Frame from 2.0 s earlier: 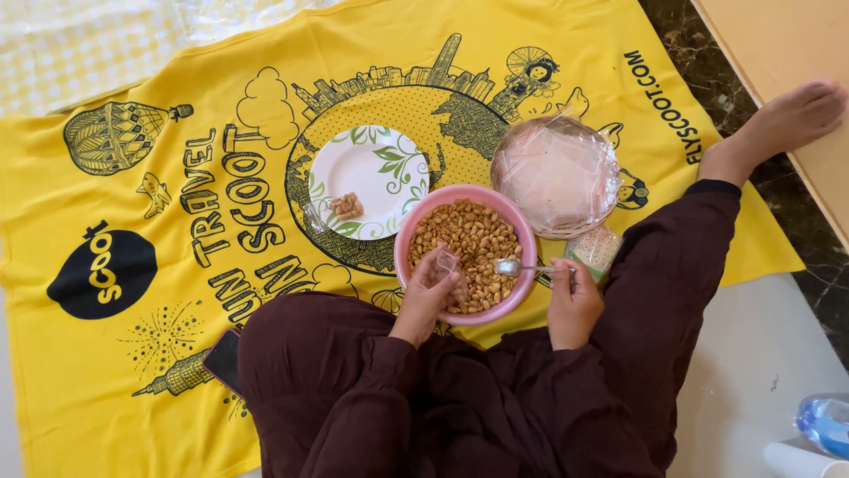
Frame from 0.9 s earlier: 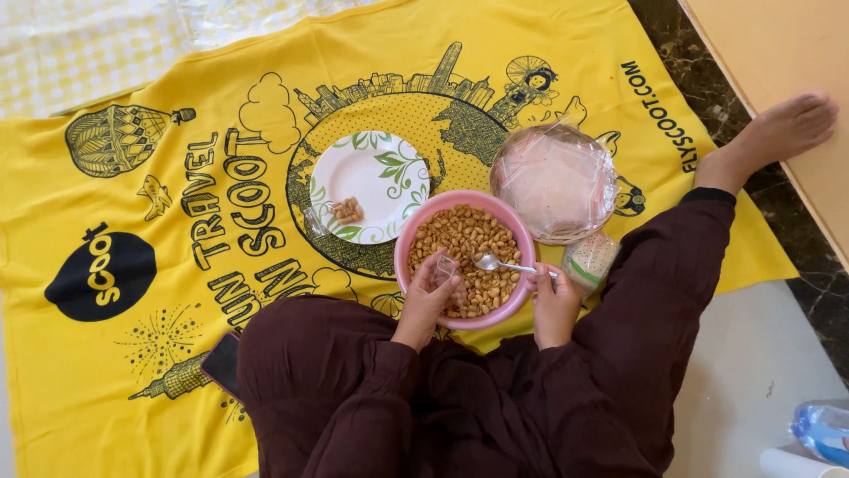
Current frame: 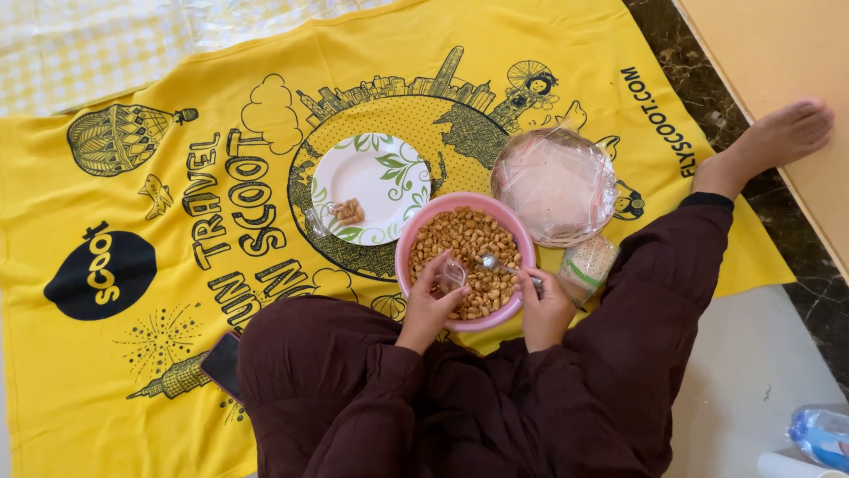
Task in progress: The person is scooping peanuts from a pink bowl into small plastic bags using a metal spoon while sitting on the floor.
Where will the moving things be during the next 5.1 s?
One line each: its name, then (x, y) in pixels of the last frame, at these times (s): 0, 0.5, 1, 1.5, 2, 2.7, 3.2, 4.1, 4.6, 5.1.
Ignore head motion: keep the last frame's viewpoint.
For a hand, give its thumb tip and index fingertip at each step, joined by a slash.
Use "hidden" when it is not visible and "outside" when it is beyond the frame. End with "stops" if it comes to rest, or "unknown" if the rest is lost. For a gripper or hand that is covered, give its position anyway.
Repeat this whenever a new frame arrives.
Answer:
metal spoon: (509, 270) (518, 268) (522, 268) (513, 278) (504, 276) (530, 270) (517, 266) (525, 268) (527, 268) (503, 279)
small clear plastic bag: (451, 278) (450, 273) (457, 279) (457, 278) (456, 277) (433, 264) (438, 266) (442, 268) (458, 280) (458, 276)
left hand: (470, 294)/(449, 255) (473, 288)/(447, 249) (473, 295)/(456, 255) (475, 295)/(457, 256) (483, 295)/(463, 254) (444, 270)/(430, 242) (454, 276)/(436, 246) (457, 280)/(439, 248) (473, 296)/(459, 258) (474, 294)/(459, 256)
right hand: (520, 274)/(525, 270) (541, 269)/(540, 269) (553, 270)/(548, 267) (544, 280)/(540, 277) (536, 282)/(533, 280) (555, 269)/(550, 269) (523, 271)/(521, 268) (555, 270)/(544, 272) (565, 269)/(550, 268) (533, 282)/(522, 282)

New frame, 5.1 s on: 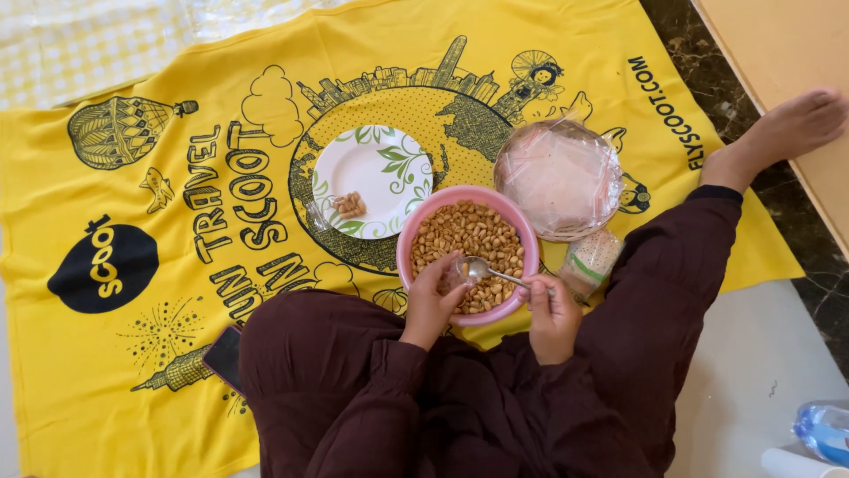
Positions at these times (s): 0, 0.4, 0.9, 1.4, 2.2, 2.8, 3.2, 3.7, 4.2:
metal spoon: (503, 276) (521, 261) (518, 260) (518, 265) (520, 267) (518, 265) (517, 265) (527, 268) (514, 279)
small clear plastic bag: (458, 274) (450, 267) (436, 261) (439, 262) (450, 281) stops
left hand: (474, 291)/(459, 253) (473, 282)/(451, 245) (432, 259)/(436, 237) (458, 273)/(438, 240) (475, 287)/(460, 265) (476, 288)/(462, 266) (477, 290)/(464, 268) (477, 289)/(463, 268) (475, 290)/(457, 277)
right hand: (533, 280)/(522, 279) (559, 271)/(547, 268) (532, 266)/(528, 262) (528, 270)/(523, 270) (545, 265)/(535, 268) (550, 266)/(534, 265) (550, 266)/(533, 265) (565, 266)/(547, 265) (559, 277)/(541, 278)

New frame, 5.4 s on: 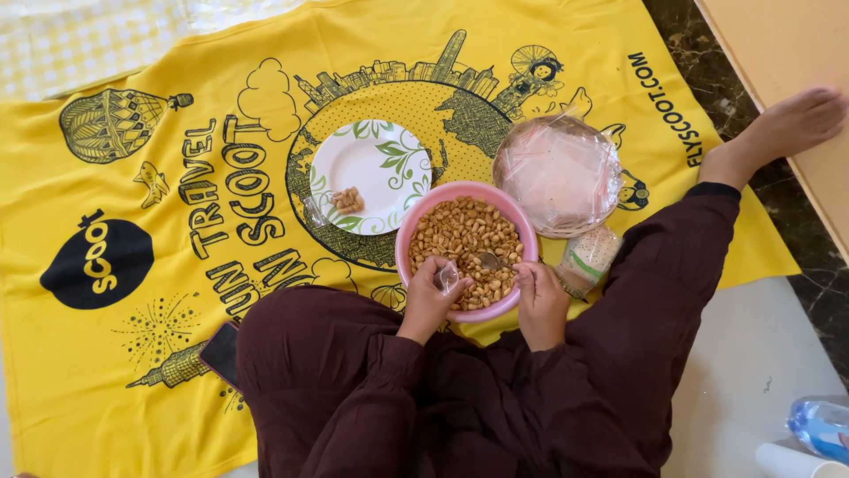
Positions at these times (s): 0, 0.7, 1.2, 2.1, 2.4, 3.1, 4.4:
right hand: (524, 268)/(515, 268) (555, 260)/(536, 262) (551, 281)/(532, 283) (541, 263)/(532, 260) (541, 260)/(526, 259) (535, 257)/(520, 262) (548, 278)/(531, 281)

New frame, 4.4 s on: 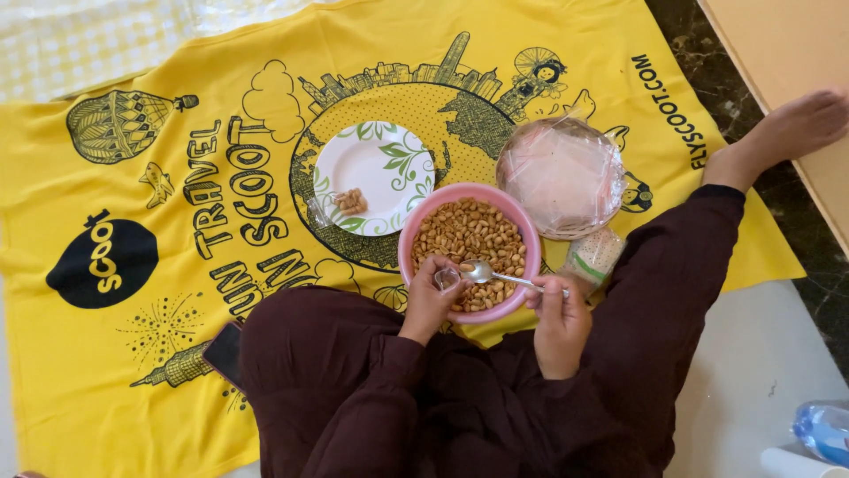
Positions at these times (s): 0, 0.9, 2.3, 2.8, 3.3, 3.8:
metal spoon: (511, 279) (517, 264) stops
small clear plastic bag: (447, 279) (429, 269) (468, 274) (473, 282) (466, 270) (476, 288)
left hand: (475, 284)/(456, 268) (442, 260)/(427, 257) (482, 297)/(473, 260) (481, 295)/(477, 274) (477, 295)/(470, 265) (478, 313)/(482, 277)
right hand: (550, 279)/(533, 282) (558, 259)/(542, 261) (474, 295)/(483, 271) (485, 286)/(484, 275) (480, 296)/(485, 276) (491, 288)/(492, 272)

